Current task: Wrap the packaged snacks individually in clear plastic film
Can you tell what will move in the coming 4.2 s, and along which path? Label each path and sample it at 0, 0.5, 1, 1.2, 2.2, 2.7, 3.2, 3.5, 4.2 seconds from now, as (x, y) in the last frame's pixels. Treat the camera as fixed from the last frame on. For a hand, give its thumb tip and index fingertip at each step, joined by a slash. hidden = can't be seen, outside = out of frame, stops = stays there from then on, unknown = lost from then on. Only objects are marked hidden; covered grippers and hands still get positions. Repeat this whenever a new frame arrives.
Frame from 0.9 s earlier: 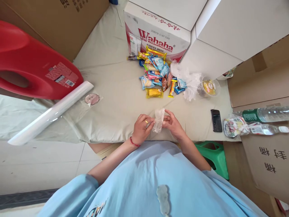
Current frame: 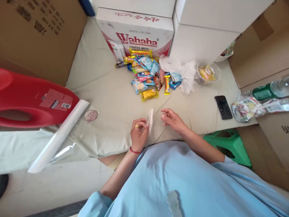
clear plastic film sheet: (150, 121) (155, 118) (155, 120) (159, 120) (157, 120) (157, 120) (162, 122) (161, 120) (163, 126)
left hand: (147, 124)/(145, 127) (151, 122)/(149, 125) (148, 125)/(146, 119) (154, 120)/(153, 120) (149, 115)/(152, 124) (145, 115)/(146, 126) (134, 111)/(139, 125) (137, 109)/(140, 124) (158, 116)/(156, 113)
right hand: (159, 118)/(160, 112) (162, 119)/(161, 112) (158, 124)/(157, 117) (163, 123)/(162, 115) (159, 120)/(162, 122) (166, 119)/(169, 120) (187, 111)/(187, 111) (184, 105)/(183, 109) (166, 120)/(167, 120)

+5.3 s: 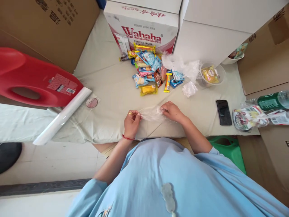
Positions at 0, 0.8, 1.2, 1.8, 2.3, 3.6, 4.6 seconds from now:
clear plastic film sheet: (151, 115) (161, 119) (160, 112) (159, 112) (162, 117) (161, 114) (156, 116)
wide yellow snack packet: (148, 89) (148, 89) (148, 89) (148, 89) (148, 89) (164, 74) (157, 113)
left hand: (141, 114)/(139, 114) (139, 131)/(145, 127) (147, 117)/(146, 120) (138, 101)/(139, 103) (141, 107)/(140, 106) (150, 123)/(146, 112) (139, 131)/(141, 133)
right hand: (163, 112)/(160, 112) (170, 108)/(172, 108) (167, 107)/(167, 108) (175, 105)/(174, 106) (186, 106)/(181, 111) (162, 81)/(164, 72) (174, 128)/(171, 129)

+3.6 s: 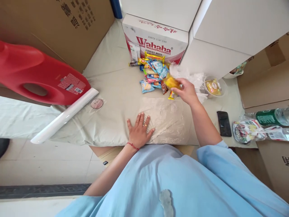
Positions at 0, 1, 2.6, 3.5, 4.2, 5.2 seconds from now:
clear plastic film sheet: (165, 121) (159, 122) (152, 118) (170, 118) (154, 114) (228, 80)
wide yellow snack packet: (172, 83) (161, 118) (157, 119) (163, 117) (154, 114) (228, 80)
left hand: (153, 128)/(150, 117) (143, 135)/(143, 137) (140, 114)/(138, 113) (160, 121)/(163, 117) (155, 124)/(159, 121) (136, 125)/(136, 124)
right hand: (170, 89)/(172, 81) (177, 135)/(174, 136) (163, 123)/(156, 119) (185, 114)/(184, 115) (154, 109)/(155, 110) (237, 71)/(234, 76)

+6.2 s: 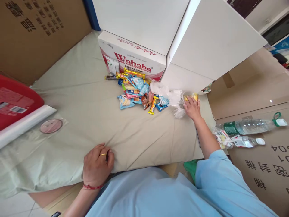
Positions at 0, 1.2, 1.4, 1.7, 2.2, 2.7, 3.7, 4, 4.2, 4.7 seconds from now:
clear plastic film sheet: (179, 113) (182, 113) (172, 125) (157, 137) (145, 143) (130, 148) (143, 144) (144, 142) (144, 145) (145, 143)
folded piece of clear plastic film: hidden (181, 113) (168, 122) (171, 125) (167, 124) (182, 101) (185, 96) stops
left hand: (110, 151)/(111, 149) (124, 149)/(124, 149) (145, 141)/(144, 140) (157, 138)/(152, 139) (148, 147)/(144, 140) (131, 155)/(125, 155) (133, 150)/(129, 145) (137, 147)/(134, 143) (141, 147)/(138, 151) (132, 144)/(131, 153)
right hand: (185, 104)/(184, 100) (182, 118)/(182, 120) (177, 129)/(177, 130) (164, 139)/(163, 141) (163, 133)/(163, 129) (182, 107)/(185, 99) (147, 149)/(148, 141) (150, 147)/(151, 144) (148, 148)/(148, 143) (157, 139)/(156, 140)

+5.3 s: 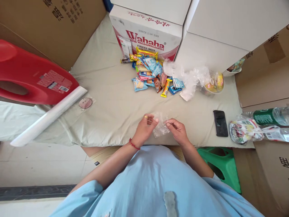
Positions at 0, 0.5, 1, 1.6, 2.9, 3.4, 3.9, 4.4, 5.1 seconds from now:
clear plastic film sheet: (160, 125) (158, 120) (151, 111) (159, 116) (151, 116) (154, 122) (170, 124) (157, 118) (153, 111)
left hand: (156, 118)/(153, 120) (140, 112)/(135, 115) (135, 114)/(129, 117) (148, 116)/(147, 99) (140, 121)/(138, 121) (124, 117)/(123, 117) (160, 122)/(158, 120) (141, 112)/(142, 117) (136, 100)/(137, 103)
right hand: (167, 124)/(165, 125) (175, 130)/(175, 130) (166, 110)/(161, 110) (169, 128)/(161, 127) (168, 102)/(170, 106) (169, 103)/(170, 107) (176, 107)/(176, 109) (173, 104)/(172, 107) (163, 109)/(163, 108)

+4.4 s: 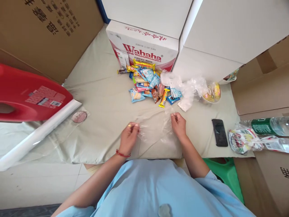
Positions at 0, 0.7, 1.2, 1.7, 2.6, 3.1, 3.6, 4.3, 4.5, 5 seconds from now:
clear plastic film sheet: (156, 130) (150, 122) (152, 126) (161, 123) (159, 130) (158, 131) stops
pink snack packet: (161, 90) (161, 90) (161, 90) (161, 90) (161, 88) (166, 96) (153, 128) (157, 128) stops
narrow yellow snack bar: (164, 98) (164, 98) (164, 98) (164, 98) (164, 98) (164, 98) (164, 98) (165, 100) (166, 100) (172, 92)
left hand: (139, 125)/(139, 130) (133, 112)/(134, 114) (135, 108)/(134, 109) (144, 126)/(148, 125) (141, 134)/(143, 123) (142, 137)/(145, 126) (139, 140)/(143, 128) stops
right hand: (171, 115)/(171, 118) (161, 122)/(161, 119) (146, 146)/(137, 144) unknown

